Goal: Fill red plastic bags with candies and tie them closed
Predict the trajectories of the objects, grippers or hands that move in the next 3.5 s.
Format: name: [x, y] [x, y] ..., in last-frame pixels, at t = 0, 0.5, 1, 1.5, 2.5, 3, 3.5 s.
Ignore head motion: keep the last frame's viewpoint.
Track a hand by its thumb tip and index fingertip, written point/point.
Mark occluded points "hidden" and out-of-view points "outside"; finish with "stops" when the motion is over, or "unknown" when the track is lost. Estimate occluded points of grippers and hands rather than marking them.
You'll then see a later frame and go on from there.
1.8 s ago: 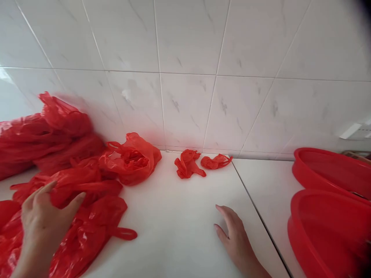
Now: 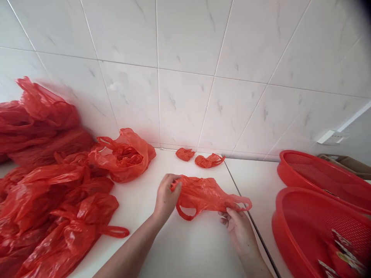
red plastic bag: [204, 195] [207, 208] [197, 207] [196, 214] [217, 230] [209, 232] [199, 233]
left hand: [180, 185]/[182, 180] [195, 218]/[199, 229] [168, 210]/[175, 216] [180, 240]/[182, 259] [184, 209]/[188, 217] [199, 242]/[208, 245] [172, 246]/[195, 219]
right hand: [226, 205]/[225, 203] [237, 255]/[233, 252] [233, 231]/[227, 231] [205, 219]/[201, 220] [211, 226]/[200, 224] unknown

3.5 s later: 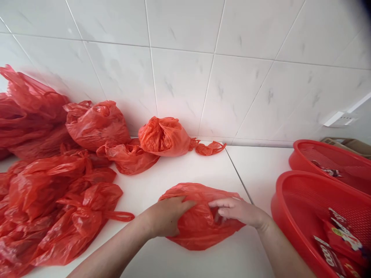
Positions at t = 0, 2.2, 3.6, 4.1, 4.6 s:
red plastic bag: [200, 216] [209, 199] hidden hidden [217, 207]
handful of wrapped candies: [340, 239] [340, 239] [329, 225] [306, 209] [284, 201]
left hand: [174, 228]/[197, 204] [175, 177]/[175, 171] unknown
right hand: [218, 212]/[207, 207] [239, 259]/[226, 254] [320, 237]/[318, 226] [307, 211]/[310, 204] [277, 206]/[267, 198]

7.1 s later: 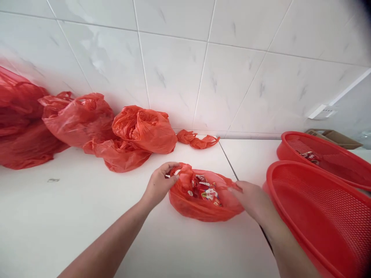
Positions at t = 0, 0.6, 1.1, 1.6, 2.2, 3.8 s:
red plastic bag: [206, 195] [198, 176] [197, 190] [197, 192] [193, 191] outside
red plastic bag: [204, 142] [204, 142] [204, 142] [204, 142] [204, 142] [204, 157]
left hand: [179, 173]/[179, 165] [166, 142]/[167, 124] [209, 166]/[211, 154] [187, 158]/[186, 164] [170, 198]/[168, 204] [66, 185]/[59, 180]
right hand: [231, 186]/[236, 194] [263, 130]/[255, 137] [199, 148]/[201, 164] [206, 167]/[194, 168] [212, 162]/[207, 161] [200, 169]/[196, 162]

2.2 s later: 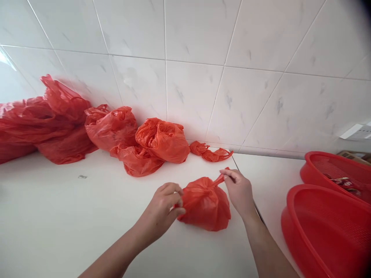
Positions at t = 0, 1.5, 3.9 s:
red plastic bag: [204, 205] [38, 191] [38, 191]
red plastic bag: [217, 155] [216, 170] hidden
left hand: [181, 207]/[179, 214] [95, 183]/[90, 177] unknown
right hand: [225, 176]/[219, 175] [211, 182]/[208, 174] unknown

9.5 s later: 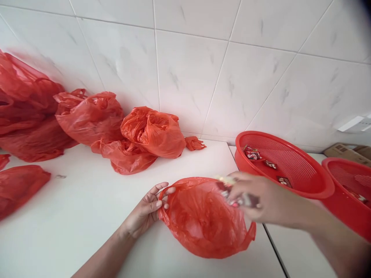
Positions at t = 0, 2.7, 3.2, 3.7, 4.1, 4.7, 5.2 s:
handful of dark red candy packets: hidden hidden hidden hidden [205, 205] [205, 205] [215, 220]

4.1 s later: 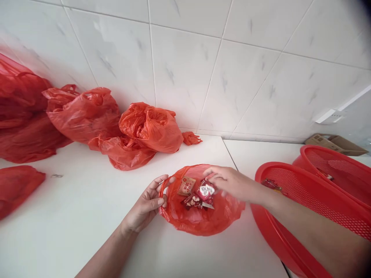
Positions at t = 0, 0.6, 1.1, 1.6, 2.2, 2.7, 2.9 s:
red plastic bag: [200, 201] [202, 200] [210, 193] [200, 221] [208, 234] [209, 215] [207, 211]
handful of red and tan candy packets: [190, 193] [190, 193] [195, 186] hidden hidden hidden hidden
handful of dark red candy packets: [206, 190] [206, 190] [217, 197] hidden hidden hidden hidden
left hand: [165, 199]/[168, 177] [164, 199]/[167, 177] [165, 176]/[164, 155] [147, 151]/[160, 125] [216, 176]/[219, 157] [202, 175]/[207, 180] [200, 168]/[196, 173]
right hand: [217, 184]/[208, 180] [235, 187]/[228, 174] [266, 158]/[260, 154] unknown

